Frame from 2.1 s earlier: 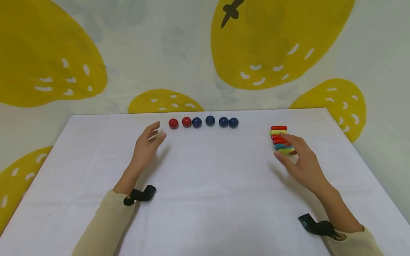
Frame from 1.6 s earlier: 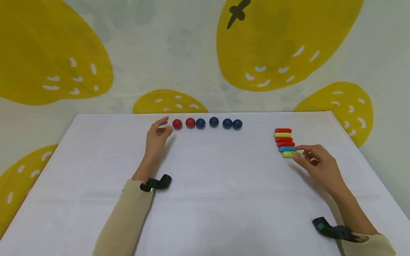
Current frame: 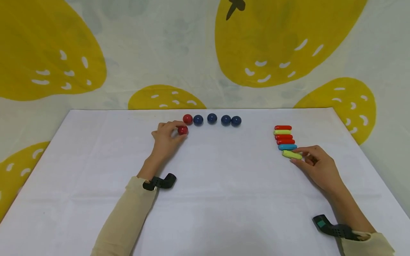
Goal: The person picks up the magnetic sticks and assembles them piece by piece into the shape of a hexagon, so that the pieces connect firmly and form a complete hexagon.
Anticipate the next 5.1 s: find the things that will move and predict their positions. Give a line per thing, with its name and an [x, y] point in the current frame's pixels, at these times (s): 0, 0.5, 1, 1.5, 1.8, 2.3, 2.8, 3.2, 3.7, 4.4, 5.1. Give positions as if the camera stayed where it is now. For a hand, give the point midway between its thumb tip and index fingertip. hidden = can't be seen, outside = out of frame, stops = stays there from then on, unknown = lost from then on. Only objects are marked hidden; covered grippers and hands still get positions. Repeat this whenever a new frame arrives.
red magnetic ball: [183, 130] [182, 128] [185, 132] [192, 145] [196, 152] [201, 161] [205, 166] [205, 166] [206, 167] [202, 169] [194, 170]
yellow magnetic stick: [292, 155] [295, 153] [280, 143] [258, 145] [246, 147] [233, 156] [228, 162] [226, 165] [222, 167] [219, 166] [209, 164]
left hand: [190, 130] [188, 128] [191, 131] [199, 146] [203, 152] [209, 162] [211, 167] [212, 168] [213, 168] [214, 169] [210, 166]
right hand: [298, 155] [301, 154] [286, 144] [263, 146] [251, 148] [237, 157] [233, 164] [230, 166] [226, 169] [223, 167] [224, 157]

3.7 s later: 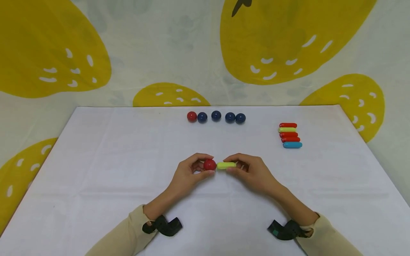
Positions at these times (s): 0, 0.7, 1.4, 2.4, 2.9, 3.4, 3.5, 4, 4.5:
red magnetic ball: [210, 165] [207, 167] [199, 168] stops
yellow magnetic stick: [227, 165] [223, 165] [214, 162] stops
dark blue magnetic ball: [241, 118] [241, 118] [241, 118] [241, 118] [240, 119] [242, 120] [241, 122] [240, 131] [234, 147]
right hand: [230, 167] [227, 165] [229, 155] [248, 117] [245, 118] [246, 119] [246, 120] [245, 130] [239, 145]

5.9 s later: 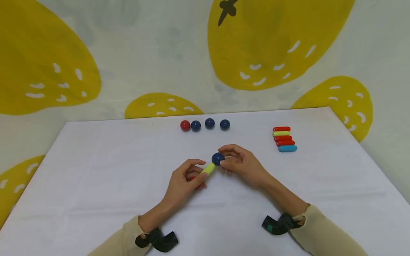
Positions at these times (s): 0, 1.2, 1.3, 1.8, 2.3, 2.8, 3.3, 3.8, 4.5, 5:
red magnetic ball: [199, 186] [199, 197] [198, 197] [198, 197] [197, 200] stops
yellow magnetic stick: [208, 170] [203, 180] [202, 179] [201, 180] [200, 183] stops
dark blue magnetic ball: [218, 159] [207, 163] [206, 162] [202, 162] stops
light blue magnetic stick: [288, 149] [288, 149] [288, 149] [288, 149] [288, 149] [285, 148] [285, 148] [285, 149] [252, 152] [230, 152]
right hand: [224, 158] [221, 160] [225, 159] [263, 153] [288, 148] [295, 146] [294, 148] [293, 150] [260, 153] [238, 154]

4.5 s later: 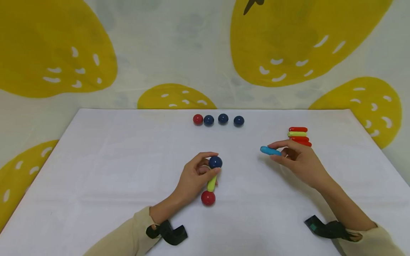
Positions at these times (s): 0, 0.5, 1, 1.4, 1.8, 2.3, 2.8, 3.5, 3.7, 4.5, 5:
red magnetic ball: [208, 198] [208, 197] [208, 197] [207, 196] [208, 196] [217, 200] [216, 199] [204, 204] stops
yellow magnetic stick: [212, 182] [212, 181] [212, 181] [211, 181] [211, 180] [214, 183] [212, 182] [203, 186] stops
dark blue magnetic ball: [215, 163] [215, 162] [215, 161] [215, 161] [214, 160] [210, 164] [207, 163] [200, 166] [198, 165] stops
light blue magnetic stick: [271, 151] [247, 149] [236, 151] [231, 154] [227, 153] [219, 150] [216, 149] [213, 154] [210, 153] [206, 151] [205, 152]
left hand: [223, 164] [222, 163] [222, 162] [222, 162] [221, 162] [218, 162] [216, 159] stops
right hand: [276, 154] [253, 153] [243, 156] [238, 159] [236, 159] [228, 152] [225, 147] [229, 139] [239, 126] [242, 120] [243, 122]

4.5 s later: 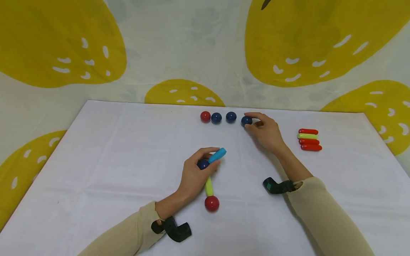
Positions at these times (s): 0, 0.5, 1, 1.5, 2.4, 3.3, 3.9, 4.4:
red magnetic ball: [212, 203] [210, 204] [210, 203] [210, 203] [210, 203] [221, 209] [228, 211] [226, 209]
yellow magnetic stick: [209, 186] [207, 186] [208, 186] [208, 186] [208, 186] [214, 190] [215, 196] [214, 194]
dark blue magnetic ball: [203, 164] [203, 164] [203, 164] [202, 164] [203, 164] [210, 175] [206, 182] [204, 181]
light blue magnetic stick: [217, 156] [217, 156] [217, 156] [216, 156] [216, 156] [218, 156] [211, 168] [209, 168]
dark blue magnetic ball: [247, 122] [248, 125] [242, 132] [232, 143] [230, 146] [225, 145] [215, 149] [213, 148]
left hand: [224, 157] [224, 156] [223, 156] [222, 156] [223, 157] [221, 154] [219, 150] [217, 149]
right hand: [251, 120] [252, 122] [247, 130] [235, 142] [233, 147] [231, 146] [227, 148] [267, 143]

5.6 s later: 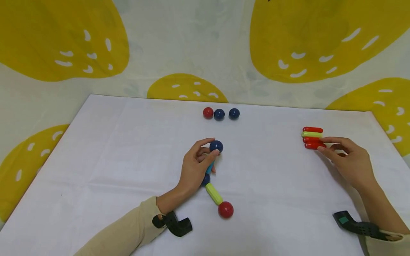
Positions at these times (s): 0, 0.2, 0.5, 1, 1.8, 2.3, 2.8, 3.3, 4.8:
red magnetic stick: [315, 146] [315, 146] [315, 147] [314, 147] [283, 140] [263, 140] [249, 141] [239, 144] [225, 140]
right hand: [328, 145] [328, 145] [325, 147] [323, 148] [290, 142] [270, 141] [255, 142] [245, 145] [236, 137]

